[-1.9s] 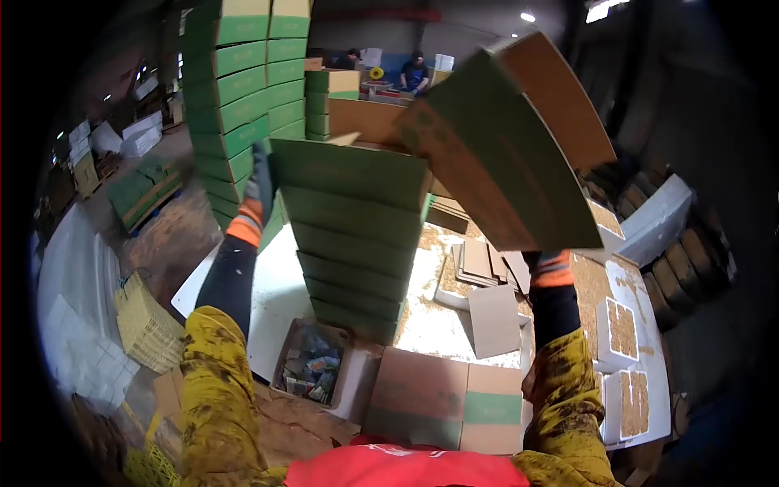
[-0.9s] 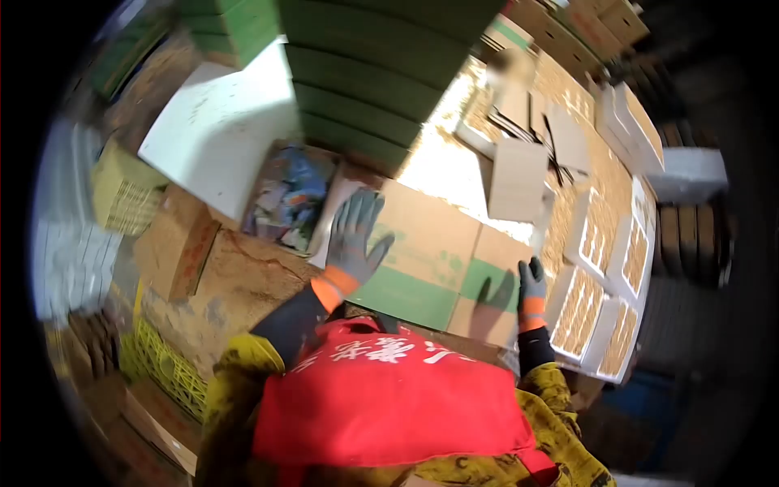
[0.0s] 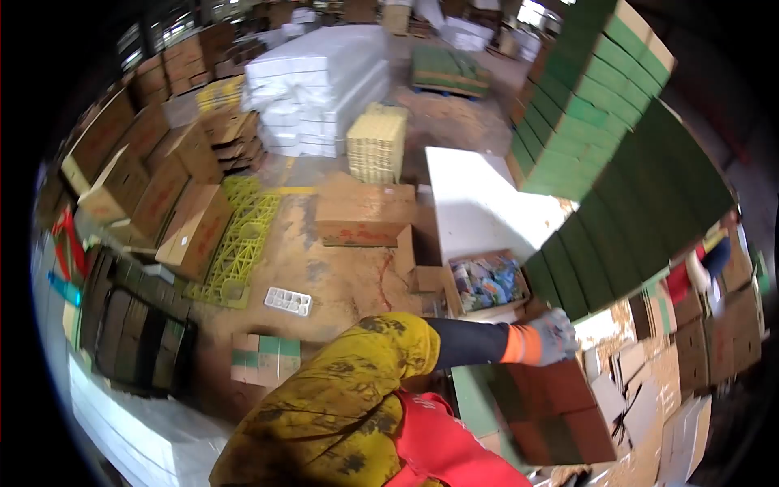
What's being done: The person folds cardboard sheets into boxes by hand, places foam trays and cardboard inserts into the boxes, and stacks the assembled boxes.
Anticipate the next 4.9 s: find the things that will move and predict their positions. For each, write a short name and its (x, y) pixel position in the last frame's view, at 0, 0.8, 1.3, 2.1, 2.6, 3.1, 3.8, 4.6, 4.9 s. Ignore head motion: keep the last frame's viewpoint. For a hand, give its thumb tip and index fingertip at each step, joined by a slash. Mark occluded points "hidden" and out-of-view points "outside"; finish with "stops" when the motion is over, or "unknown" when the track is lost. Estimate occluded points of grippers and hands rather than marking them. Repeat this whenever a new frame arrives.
green and brown cardboard box: (548, 408) (547, 384) (539, 388) (535, 391) (538, 390) (500, 407) (487, 373) (507, 392) (496, 350)
white foam tray with sawdust: outside outside outside outside outside outside outside outside (550, 434)
left hand: (563, 358)/(565, 345) (557, 319)/(554, 306) (547, 341)/(545, 324) (574, 331)/(557, 357) (548, 364)/(569, 320) (569, 361)/(576, 346) (516, 336)/(526, 326) (538, 355)/(555, 345) (530, 350)/(536, 346)
right hand: (580, 472)/(590, 468) (546, 469)/(550, 476) (507, 437)/(517, 415) (539, 439)/(554, 431) (622, 396)/(649, 389) (560, 452)/(566, 448) outside outside (571, 477)/(593, 475)

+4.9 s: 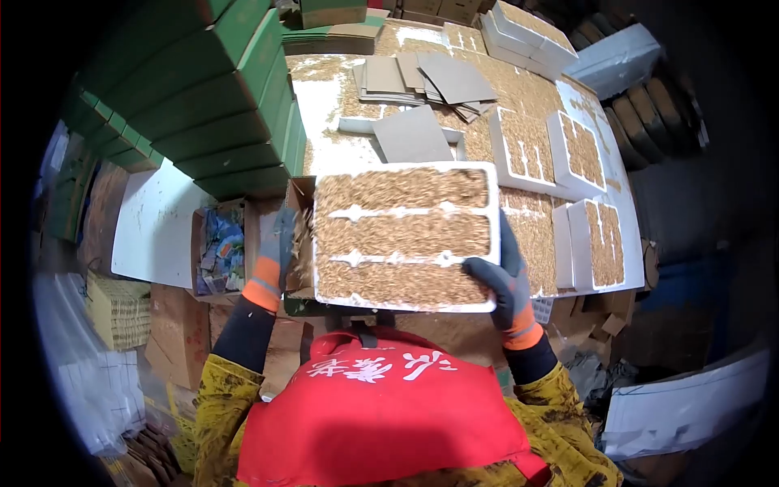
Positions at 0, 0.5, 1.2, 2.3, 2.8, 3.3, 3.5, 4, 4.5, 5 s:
green and brown cardboard box: (302, 243) (375, 243) (374, 255) (365, 243) (356, 234) outside hidden hidden hidden hidden
green and brown cardboard box: (364, 245) (364, 245) (364, 245) (364, 245) (364, 245) (364, 245) (364, 245) (364, 245) (364, 245) (369, 210)
white foam tray with sawdust: (405, 236) (362, 240) (368, 250) hidden hidden hidden hidden hidden hidden hidden
cardboard insert sheet: (413, 136) (413, 136) (426, 141) (355, 237) (351, 233) hidden hidden hidden hidden hidden
left hand: (294, 226)/(295, 212) (286, 220)/(287, 204) (220, 252)/(213, 250) (286, 243)/(286, 215) (332, 254)/(307, 225) unknown
right hand: (471, 265)/(491, 211) (399, 244)/(413, 238) (444, 146)/(449, 142) (370, 278)/(357, 258) (397, 237)/(403, 220) (508, 88)/(467, 66) outside unknown

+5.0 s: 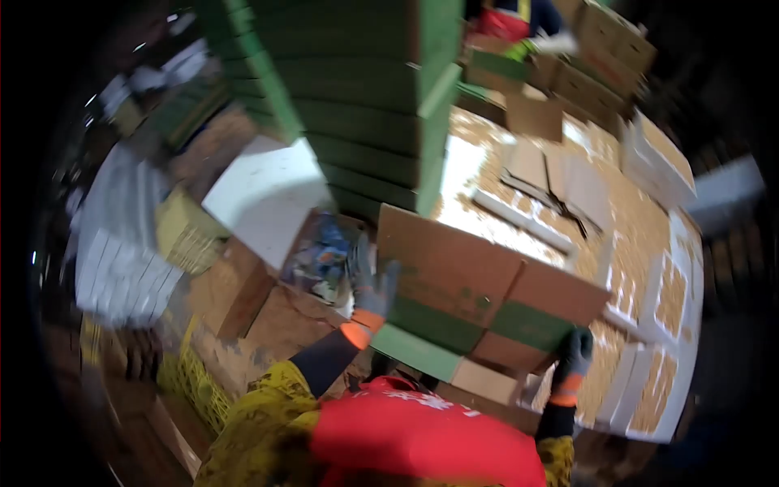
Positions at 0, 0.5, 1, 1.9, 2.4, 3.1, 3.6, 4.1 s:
green and brown cardboard box: (481, 298) (435, 338) (440, 343) (443, 329) (442, 333) (425, 323) (419, 308) (425, 304)
white foam tray with sawdust: (654, 392) (654, 392) (654, 392) (654, 392) (654, 392) (654, 392) (653, 393) (640, 400)
left hand: (393, 265)/(366, 239) (438, 291)/(418, 275) (383, 260)/(367, 263) (430, 289)/(392, 247) (428, 291)/(399, 298) (383, 239)/(392, 232) (362, 247)/(361, 237) (374, 248)/(369, 241)
right hand: (575, 336)/(573, 329) (468, 330)/(497, 282) (516, 408)/(519, 402) (477, 328)/(478, 303) (556, 315)/(556, 300) (443, 397)/(438, 389) (631, 426)/(623, 424) (622, 447)/(628, 438)

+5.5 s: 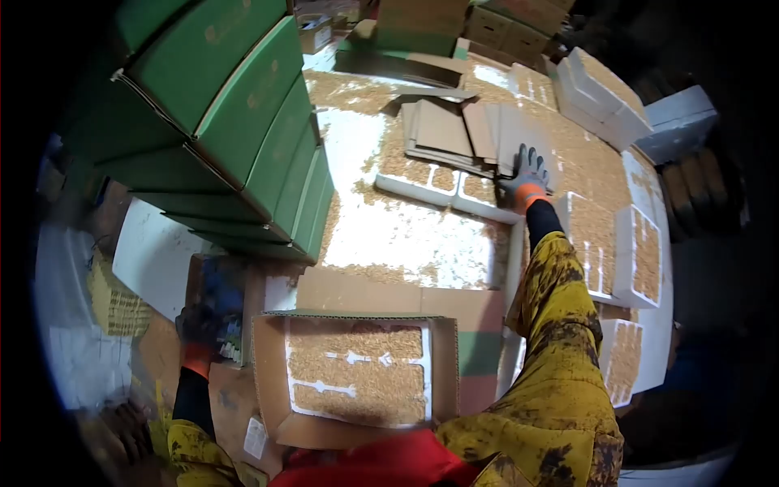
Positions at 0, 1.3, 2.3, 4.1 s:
green and brown cardboard box: (355, 377) (355, 377) (356, 428) hidden
cardboard insert sheet: (523, 140) (476, 219) (362, 361) hidden
bunch of cardboard insert sheets: (511, 146) (430, 244) (458, 237) (458, 237)
left hand: (216, 321)/(209, 312) (234, 437)/(236, 438) (261, 382)/(273, 351) unknown
right hand: (499, 179)/(520, 145) (464, 250)/(470, 246) (451, 361)/(469, 337) (720, 321)/(714, 231)

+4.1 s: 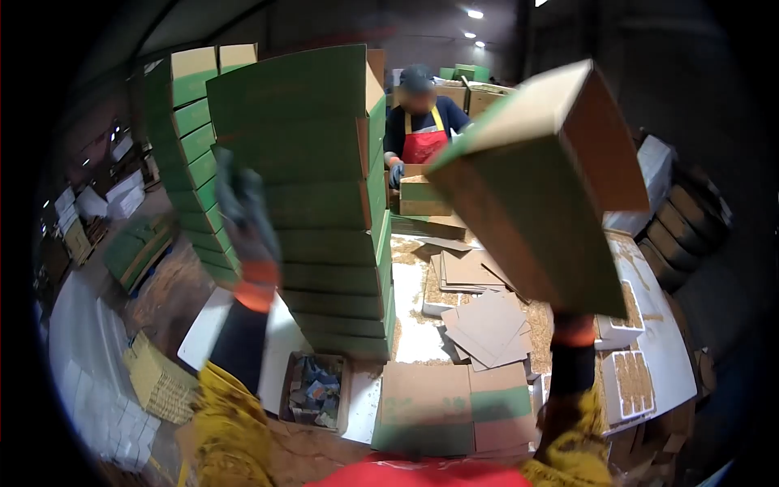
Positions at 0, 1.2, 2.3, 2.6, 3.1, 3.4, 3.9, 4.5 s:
green and brown cardboard box: (302, 156) (302, 156) (302, 156) (302, 156) (302, 156) (302, 156) (308, 174) (325, 211)
green and brown cardboard box: (296, 95) (296, 95) (296, 95) (296, 95) (296, 95) (296, 95) (312, 129) hidden
green and brown cardboard box: (542, 189) hidden (294, 57) (294, 57) (294, 57) (294, 57) (316, 69) hidden
green and brown cardboard box: (454, 410) (454, 410) (460, 406) (465, 403) (441, 398) stops
stack of green boxes: (329, 262) (329, 262) (329, 262) (329, 262) (329, 262) (329, 262) (326, 255) (346, 280)
left hand: (249, 178)/(223, 153) (248, 209)/(222, 189) (410, 366)/(400, 338) (413, 372)/(413, 363) (411, 350)/(390, 324) (263, 259)/(236, 249) (273, 229)/(264, 223) (265, 242)/(256, 231)
right hand: (592, 282)/(568, 256) (453, 231)/(455, 213) (533, 393)/(530, 385) (548, 384)/(574, 362) (485, 364)/(492, 341) (423, 181)/(433, 143) (383, 41)/(365, 39) (385, 313)/(384, 303)

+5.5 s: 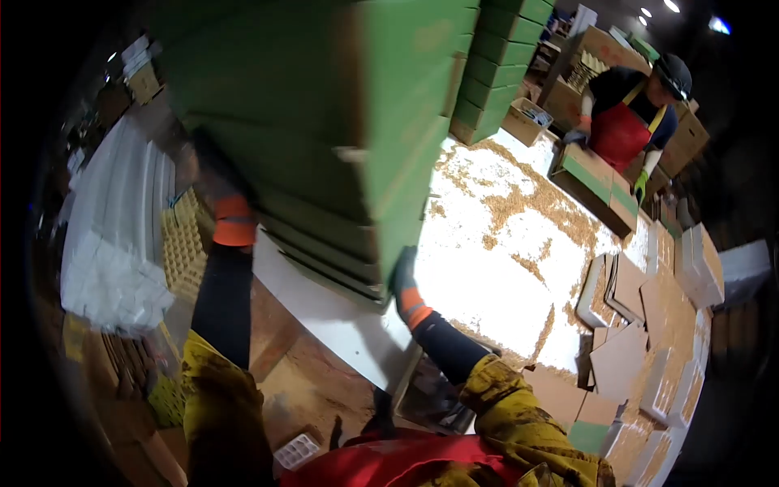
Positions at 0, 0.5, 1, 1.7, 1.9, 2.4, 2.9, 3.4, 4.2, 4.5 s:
green and brown cardboard box: (316, 73) (271, 15) (284, 21) (301, 29) (309, 19) stops
green and brown cardboard box: (572, 412) (572, 412) (572, 412) (572, 412) (572, 412) (572, 412) (578, 437) (619, 467) (622, 465) (608, 452)
stack of green boxes: (335, 189) (288, 138) (300, 144) (315, 146) (307, 147) stops
left hand: (211, 147)/(198, 133) (176, 110)/(192, 104) (190, 97)/(201, 94) (198, 100)/(205, 90) (194, 98)/(192, 94) (525, 414)/(528, 392) (546, 405)/(526, 388) (607, 451)/(608, 438) (607, 449)/(592, 442) (608, 433)/(594, 432)
right hand: (386, 255)/(395, 246) (337, 203)/(360, 201) (339, 200)/(358, 196) (342, 201)/(362, 195) (345, 231)/(361, 210) (563, 442)/(569, 424) (615, 441)/(621, 434) (662, 453)/(682, 442) outside (616, 475)/(628, 450)

